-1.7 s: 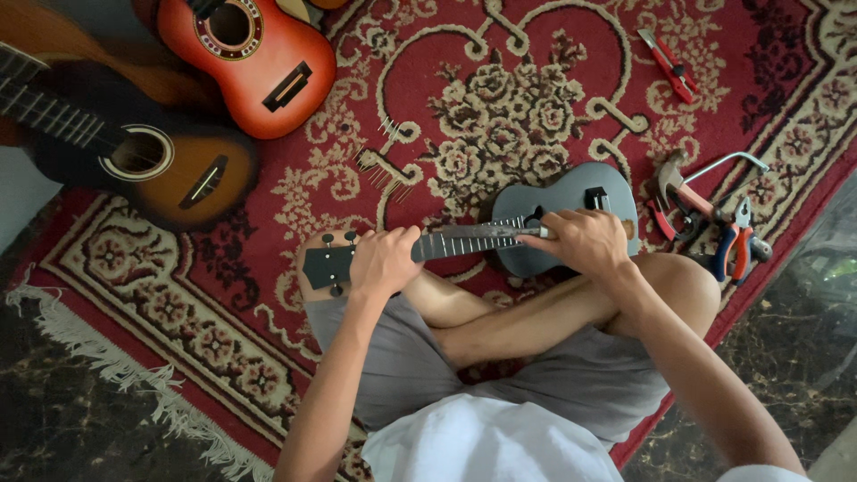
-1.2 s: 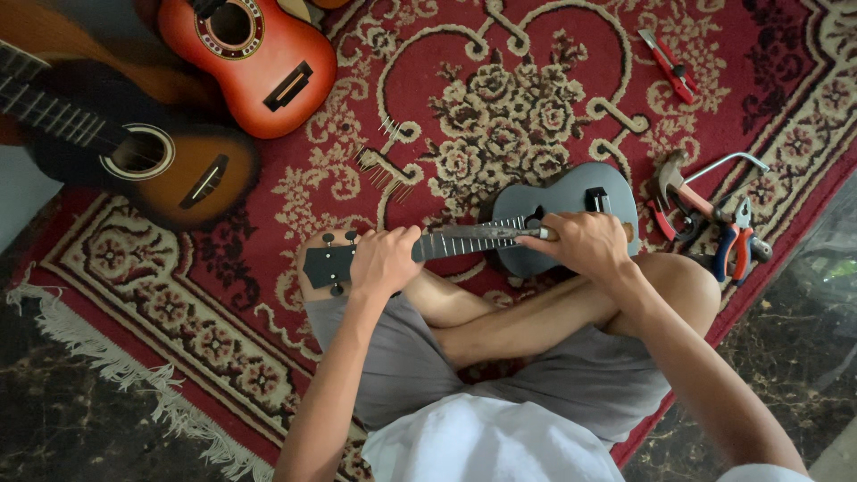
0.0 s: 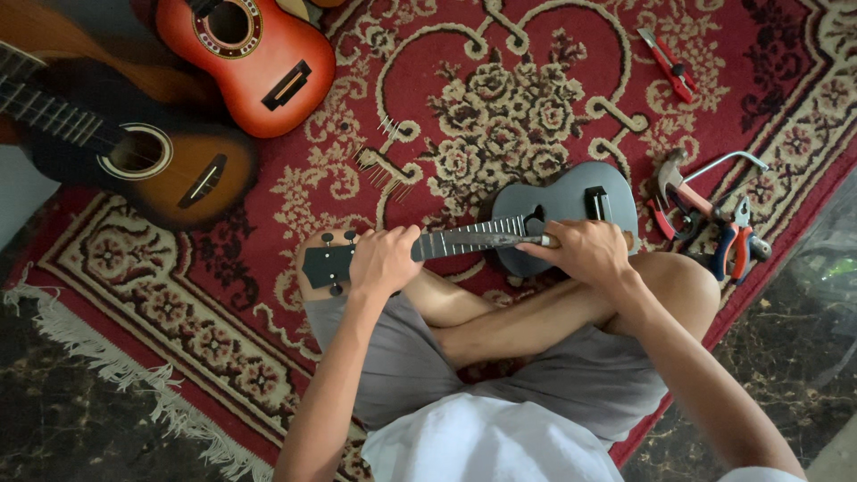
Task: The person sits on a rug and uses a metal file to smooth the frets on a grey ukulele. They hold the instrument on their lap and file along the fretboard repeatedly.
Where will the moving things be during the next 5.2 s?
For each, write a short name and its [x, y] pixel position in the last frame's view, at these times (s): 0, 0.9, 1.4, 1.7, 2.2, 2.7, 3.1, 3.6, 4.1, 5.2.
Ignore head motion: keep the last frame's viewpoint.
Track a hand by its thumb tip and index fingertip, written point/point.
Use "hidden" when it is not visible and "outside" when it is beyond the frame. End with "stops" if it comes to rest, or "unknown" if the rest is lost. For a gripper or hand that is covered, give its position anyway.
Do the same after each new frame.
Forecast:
metal file with wooden handle: [528, 240] [527, 245] [527, 246] [528, 244] [465, 234] [440, 238] [438, 239] [436, 224] [436, 194] [397, 113]
right hand: [525, 248]/[558, 243] [524, 253]/[559, 248] [526, 256]/[559, 250] [524, 255]/[560, 251] [463, 268]/[479, 237] [443, 264]/[452, 234] [446, 260]/[451, 234] [449, 257]/[456, 235] [438, 229]/[458, 210] [395, 149]/[412, 143]

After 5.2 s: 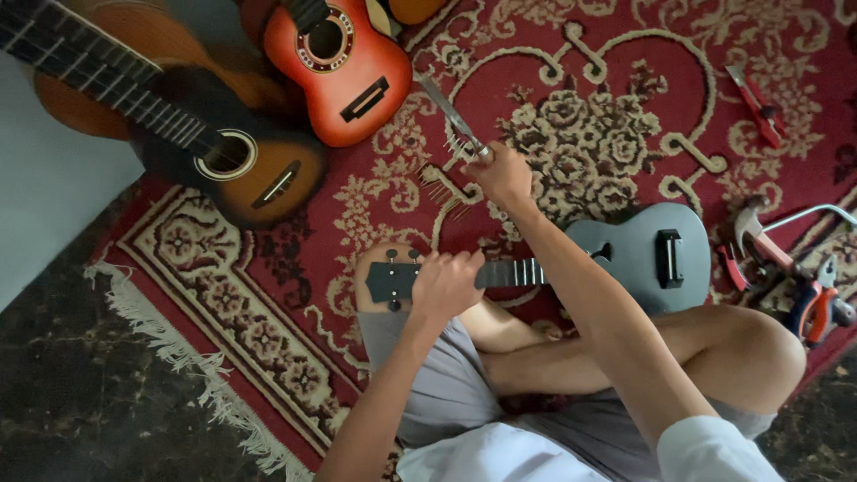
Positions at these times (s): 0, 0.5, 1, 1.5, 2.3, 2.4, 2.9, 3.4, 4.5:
metal file with wooden handle: [470, 138] [468, 136] [466, 134] [466, 134] [465, 136] [466, 133] [535, 156] [616, 271] [604, 276]
right hand: [463, 173]/[481, 168] [459, 169]/[477, 163] [458, 166]/[474, 158] [457, 171]/[477, 162] [455, 169]/[476, 162] [455, 170]/[478, 163] [527, 166]/[555, 183] [610, 279]/[653, 285] [601, 287]/[635, 282]

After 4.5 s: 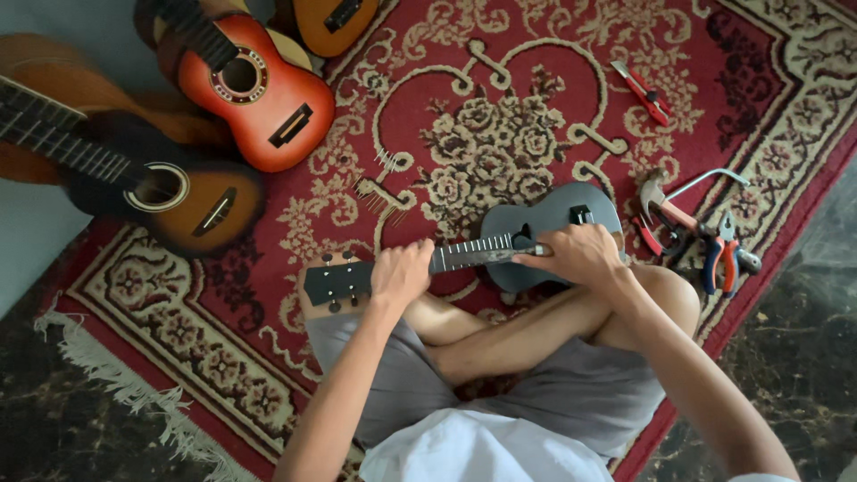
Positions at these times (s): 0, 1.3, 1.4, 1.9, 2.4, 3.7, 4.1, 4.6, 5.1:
left hand: [421, 263]/[424, 252] [436, 289]/[414, 260] [431, 284]/[412, 261] stops
right hand: [519, 261]/[552, 254] [514, 264]/[550, 256] [514, 263]/[549, 254] [510, 260]/[543, 251] [513, 263]/[549, 256] [510, 251]/[547, 244] [510, 247]/[546, 242] [511, 253]/[546, 244] [512, 257]/[548, 249]

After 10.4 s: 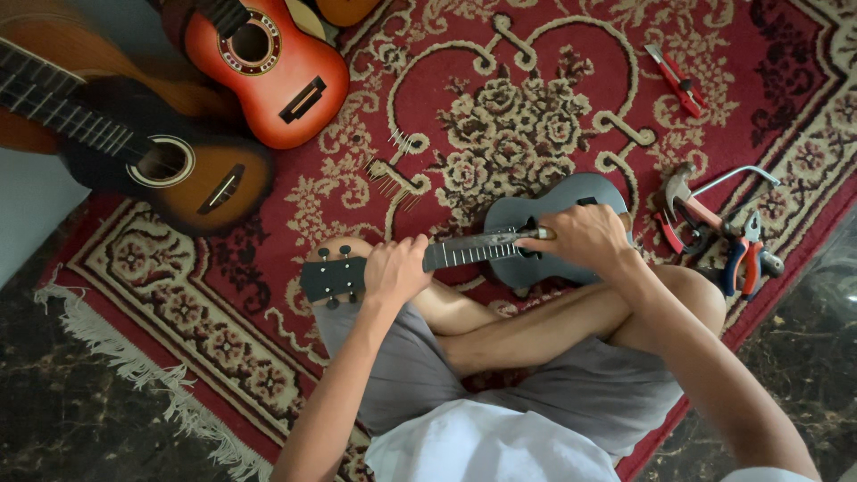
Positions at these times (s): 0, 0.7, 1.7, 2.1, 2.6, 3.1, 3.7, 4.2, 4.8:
right hand: [521, 243]/[560, 239] [524, 247]/[561, 241] [524, 249]/[562, 246] stops

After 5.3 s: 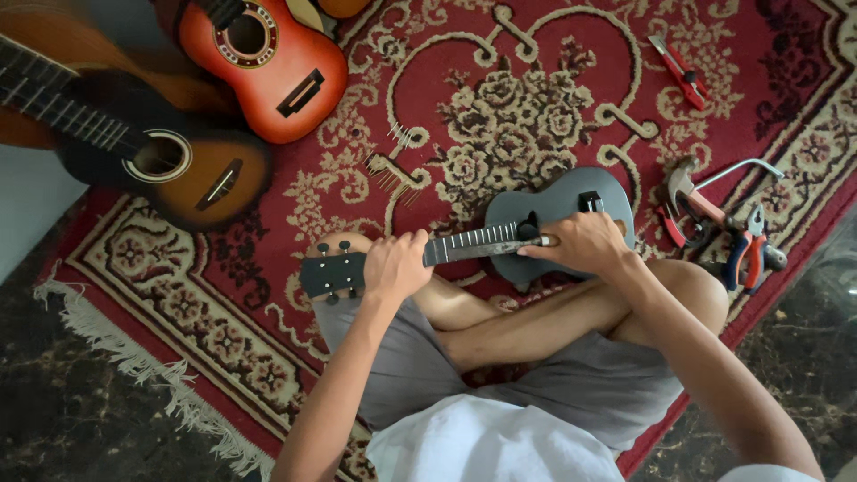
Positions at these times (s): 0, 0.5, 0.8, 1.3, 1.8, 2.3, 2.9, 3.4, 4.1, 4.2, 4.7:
metal file with wooden handle: [528, 244] [527, 241] [527, 242] [528, 246] [529, 244] [528, 238] [527, 233] stops
right hand: [524, 250]/[564, 250] [526, 250]/[561, 243] [526, 250]/[559, 242] [525, 255]/[559, 246] [526, 254]/[563, 248] [523, 245]/[560, 243] [523, 242]/[562, 237] stops

